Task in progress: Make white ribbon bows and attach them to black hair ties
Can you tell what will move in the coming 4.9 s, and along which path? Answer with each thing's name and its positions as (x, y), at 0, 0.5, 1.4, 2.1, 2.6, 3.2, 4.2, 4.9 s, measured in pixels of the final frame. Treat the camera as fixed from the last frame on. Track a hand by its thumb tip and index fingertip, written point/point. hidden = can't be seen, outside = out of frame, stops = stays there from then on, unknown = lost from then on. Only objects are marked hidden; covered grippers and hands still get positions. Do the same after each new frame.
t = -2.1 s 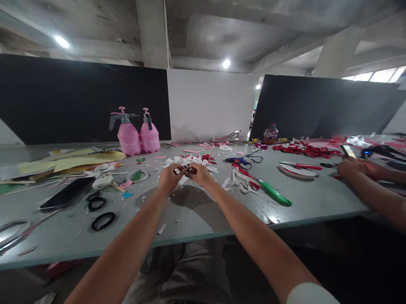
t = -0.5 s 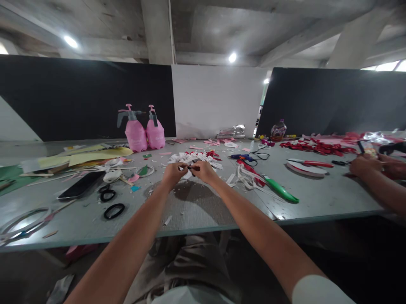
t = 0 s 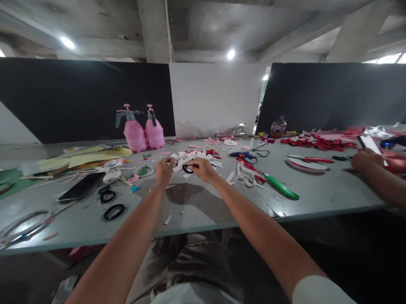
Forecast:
black hair tie: (188, 168) (188, 166) (191, 168) (191, 170) (193, 171) (188, 166) (190, 181) (188, 184)
white ribbon strip: (246, 174) (246, 174) (246, 174) (246, 174) (246, 174) (246, 174) hidden (222, 140)
left hand: (175, 161)/(177, 161) (187, 163)/(186, 164) (187, 166)/(187, 166) (188, 166)/(187, 166) (187, 169)/(186, 168) (176, 159)/(178, 159) (195, 174)/(193, 178) (223, 141)/(219, 138)

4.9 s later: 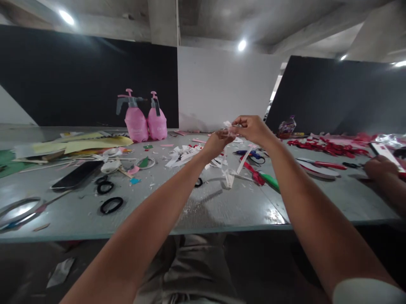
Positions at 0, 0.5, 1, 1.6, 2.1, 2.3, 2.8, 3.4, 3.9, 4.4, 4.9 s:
white ribbon strip: (235, 135) (236, 142) (214, 170) (205, 136) (196, 135) (201, 160) (198, 159) (201, 159) (204, 166) (212, 219) (211, 242)
left hand: (235, 137)/(230, 133) (208, 137)/(199, 151) (193, 160)/(194, 171) (180, 131)/(186, 140) (168, 134)/(163, 146) (186, 151)/(176, 157) (178, 147)/(167, 156) (184, 147)/(178, 155) (182, 182)/(182, 184) (209, 223)/(214, 209) (210, 252)/(209, 249)
right hand: (230, 129)/(232, 130) (254, 139)/(253, 143) (234, 146)/(238, 156) (239, 123)/(234, 130) (227, 135)/(224, 141) (210, 150)/(203, 157) (205, 157)/(212, 169) (201, 150)/(199, 161) (214, 160)/(210, 159) (212, 213)/(215, 210) (213, 240)/(215, 235)

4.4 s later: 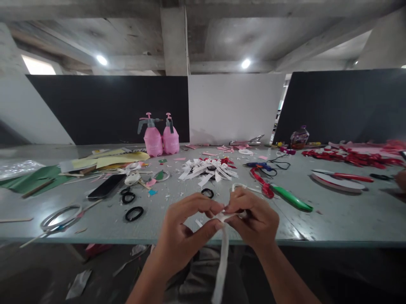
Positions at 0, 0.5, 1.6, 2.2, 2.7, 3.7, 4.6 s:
white ribbon strip: (223, 223) (223, 244) (222, 246) (221, 238) (218, 239) (219, 236) (216, 229)
left hand: (221, 225)/(224, 213) (222, 248)/(222, 246) (224, 254)/(217, 246) (216, 232)/(216, 234) (214, 236)/(218, 240) (217, 230)/(218, 232) (206, 221)/(213, 223)
right hand: (223, 217)/(225, 214) (225, 238)/(226, 235) (221, 245)/(230, 240) (233, 233)/(230, 230) (233, 231)/(229, 236) (235, 224)/(229, 228) (232, 228)/(227, 227)

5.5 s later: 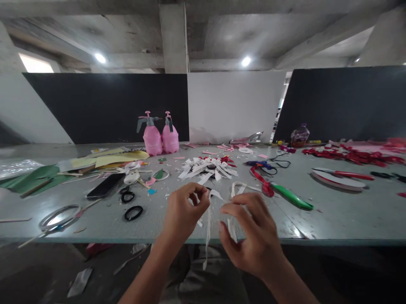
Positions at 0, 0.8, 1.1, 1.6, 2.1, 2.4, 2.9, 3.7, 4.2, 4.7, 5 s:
white ribbon strip: (211, 203) (210, 219) (210, 222) (209, 216) (219, 215) (222, 211) (213, 220) (206, 218) (201, 208) (203, 211) (205, 218)
left hand: (206, 196)/(207, 198) (211, 204)/(208, 210) (206, 209)/(207, 214) (205, 207)/(204, 215) (191, 196)/(194, 202) (223, 215)/(221, 218) (218, 215)/(216, 216) (204, 209)/(205, 212) (196, 204)/(197, 208) (198, 209)/(201, 209) (200, 217)/(204, 215)
right hand: (222, 214)/(220, 205) (213, 212)/(216, 221) (211, 218)/(216, 224) (216, 199)/(214, 207) (235, 197)/(232, 204) (225, 196)/(222, 203) (225, 215)/(213, 208) (224, 195)/(218, 195) (206, 204)/(208, 215) (206, 211)/(207, 218) (206, 217)/(206, 223)

